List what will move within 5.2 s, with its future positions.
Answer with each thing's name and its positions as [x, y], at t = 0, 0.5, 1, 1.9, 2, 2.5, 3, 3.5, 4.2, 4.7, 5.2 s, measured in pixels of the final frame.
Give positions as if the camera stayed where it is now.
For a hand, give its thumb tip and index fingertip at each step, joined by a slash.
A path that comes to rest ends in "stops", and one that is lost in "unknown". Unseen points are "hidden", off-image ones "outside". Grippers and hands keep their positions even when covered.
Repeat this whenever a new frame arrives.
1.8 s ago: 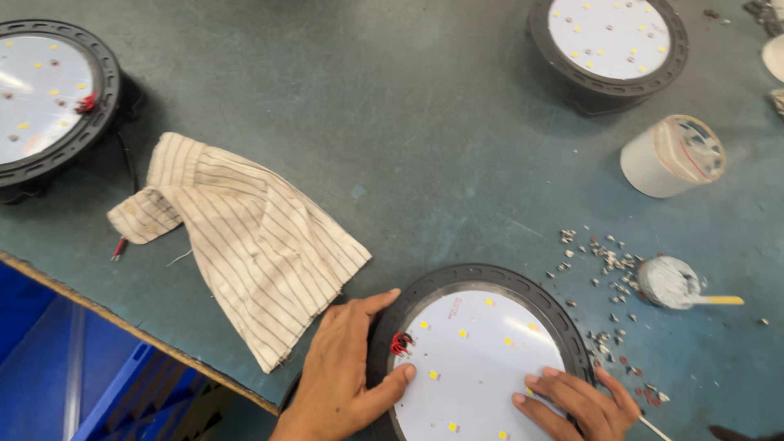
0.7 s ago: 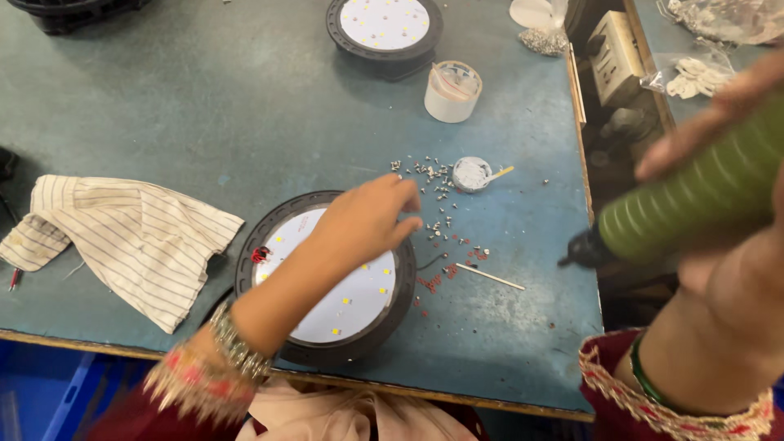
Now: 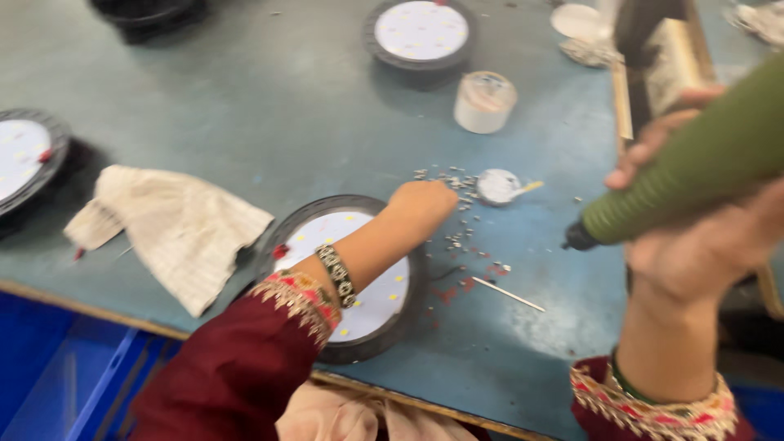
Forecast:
green electric screwdriver: [698, 159] [602, 215] [536, 213] [353, 142] [353, 142] [351, 148] [365, 143] [321, 145] [332, 142] [351, 140] [354, 149]
left hand: [435, 207]/[438, 205] [298, 249]/[303, 238] [304, 257]/[308, 253] stops
right hand: outside/[677, 141] [682, 211]/[610, 177] [611, 234]/[550, 197] [443, 132]/[317, 157] [436, 135]/[321, 159] [428, 145]/[327, 160] [439, 181]/[350, 162] [354, 178]/[318, 145] [365, 174]/[327, 147] [409, 171]/[334, 155] [407, 185]/[340, 163]

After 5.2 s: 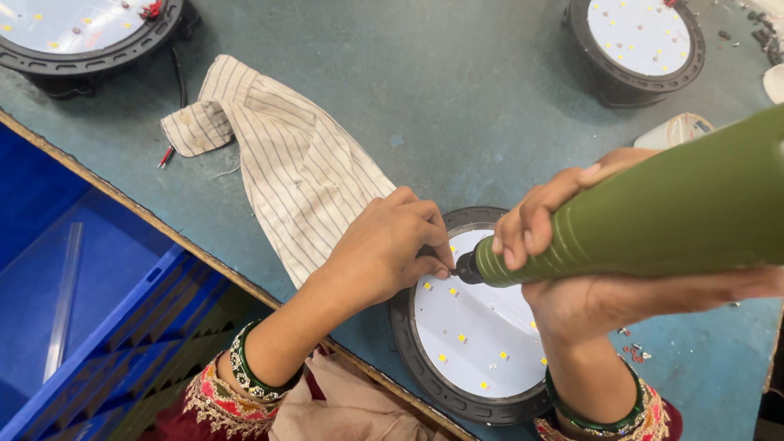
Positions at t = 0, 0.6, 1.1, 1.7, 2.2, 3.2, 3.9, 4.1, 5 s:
green electric screwdriver: [649, 213] [655, 208] [666, 200] [670, 185] [665, 177] outside outside outside outside
left hand: [441, 277]/[445, 264] [441, 276]/[444, 266] [443, 278]/[445, 268] [442, 278]/[444, 268] [437, 277]/[442, 268] [542, 292]/[530, 280] [535, 268]/[541, 263] [552, 264]/[552, 261] [441, 300]/[441, 283]
right hand: [782, 322]/[585, 207] outside/[586, 224] [783, 313]/[582, 213] outside/[568, 205] [768, 274]/[549, 193] outside outside outside [767, 377]/outside

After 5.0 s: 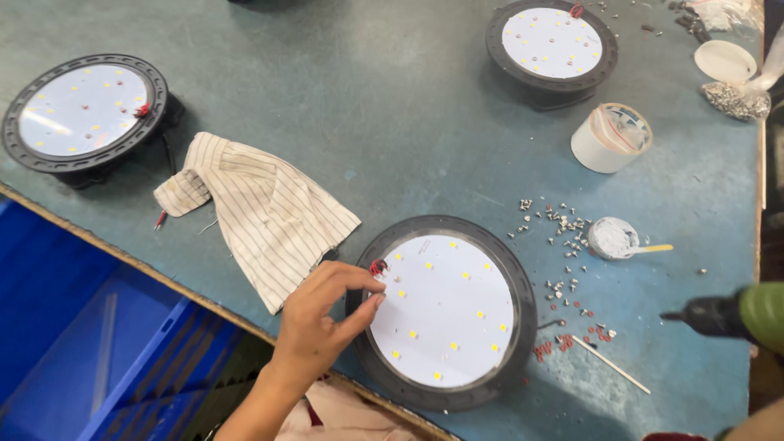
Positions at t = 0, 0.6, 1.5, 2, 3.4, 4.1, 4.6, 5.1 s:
round black LED light fixture: [441, 310] [440, 314] [438, 313] [447, 289] [433, 325] [432, 325] [431, 317] [431, 318]
small silver screw: [383, 292] [367, 281] [374, 291] [380, 291] [374, 299] [372, 297] stops
left hand: [381, 301]/[376, 286] [366, 286]/[357, 271] [371, 295]/[364, 279] [377, 296]/[370, 280] [369, 302]/[365, 292] [370, 301]/[364, 290] [370, 294]/[366, 282] [370, 294]/[366, 284]
right hand: [708, 333]/[744, 311] [501, 385]/[487, 377] [499, 368]/[486, 364] [512, 358]/[499, 326] [487, 374]/[470, 359] [492, 386]/[471, 350] [475, 313]/[501, 248] [472, 316]/[485, 272]

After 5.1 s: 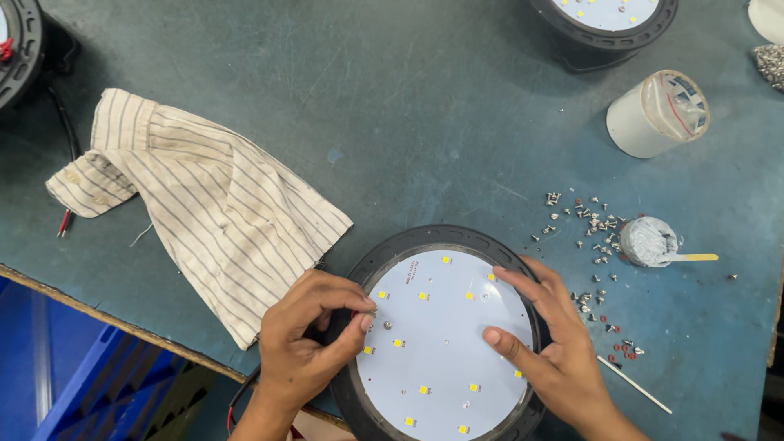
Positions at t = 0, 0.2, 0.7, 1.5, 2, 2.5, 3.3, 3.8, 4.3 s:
green electric screwdriver: hidden hidden hidden outside outside outside [706, 341] [692, 304] [750, 320]
small silver screw: [372, 314] [374, 314] [375, 316] [422, 332] [452, 342] [452, 338] stops
left hand: [369, 315]/[365, 305] [370, 316]/[366, 305] [372, 318]/[367, 306] [439, 337]/[447, 330] [441, 355]/[442, 343] [446, 354]/[447, 339] [453, 340]/[450, 329] stops
right hand: [488, 333]/[500, 277] [488, 333]/[497, 280] [488, 333]/[493, 282] [481, 322]/[492, 268] [521, 430]/[538, 396] outside outside/[663, 342] outside/[600, 321] outside/[651, 326]

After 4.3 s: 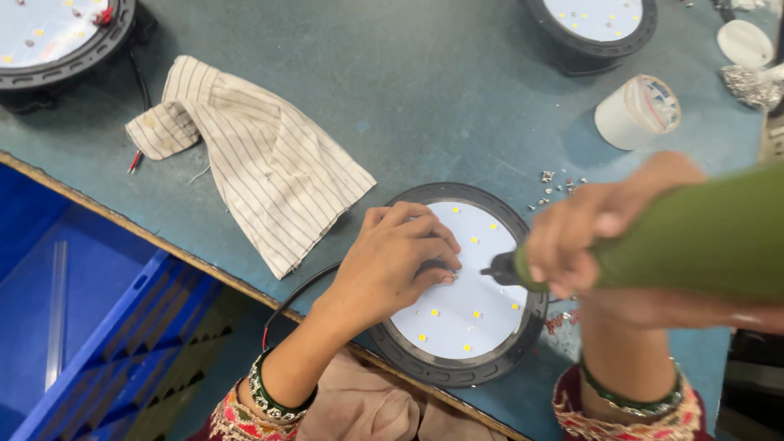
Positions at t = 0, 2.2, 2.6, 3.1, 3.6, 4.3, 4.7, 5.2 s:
green electric screwdriver: [680, 239] hidden [748, 267] [768, 263] outside [714, 262] [698, 271] [692, 269]
left hand: [450, 280]/[452, 265] [495, 281]/[497, 270] [485, 290]/[487, 278] [482, 288]/[484, 278] [485, 296]/[495, 279] [485, 289]/[490, 281] stops

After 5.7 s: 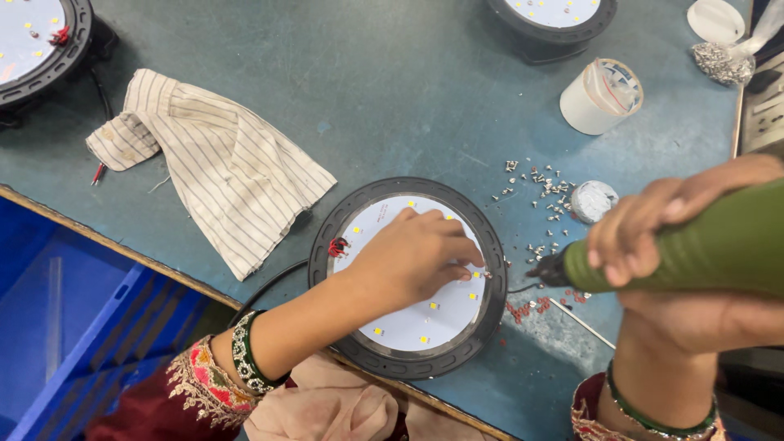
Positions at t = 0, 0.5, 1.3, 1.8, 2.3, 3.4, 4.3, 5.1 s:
green electric screwdriver: [692, 249] [743, 242] outside outside outside [661, 262] [654, 256] [644, 241]
small silver screw: [488, 274] hidden hidden hidden hidden [467, 277] stops
left hand: [464, 281]/[476, 269] [479, 271]/[485, 264] [456, 283]/[464, 279] stops
right hand: outside/[684, 220] outside/[766, 218] outside/[771, 198] outside/[780, 194] outside/[757, 200] outside/[602, 250] outside/[598, 239] [765, 329]/[588, 238]

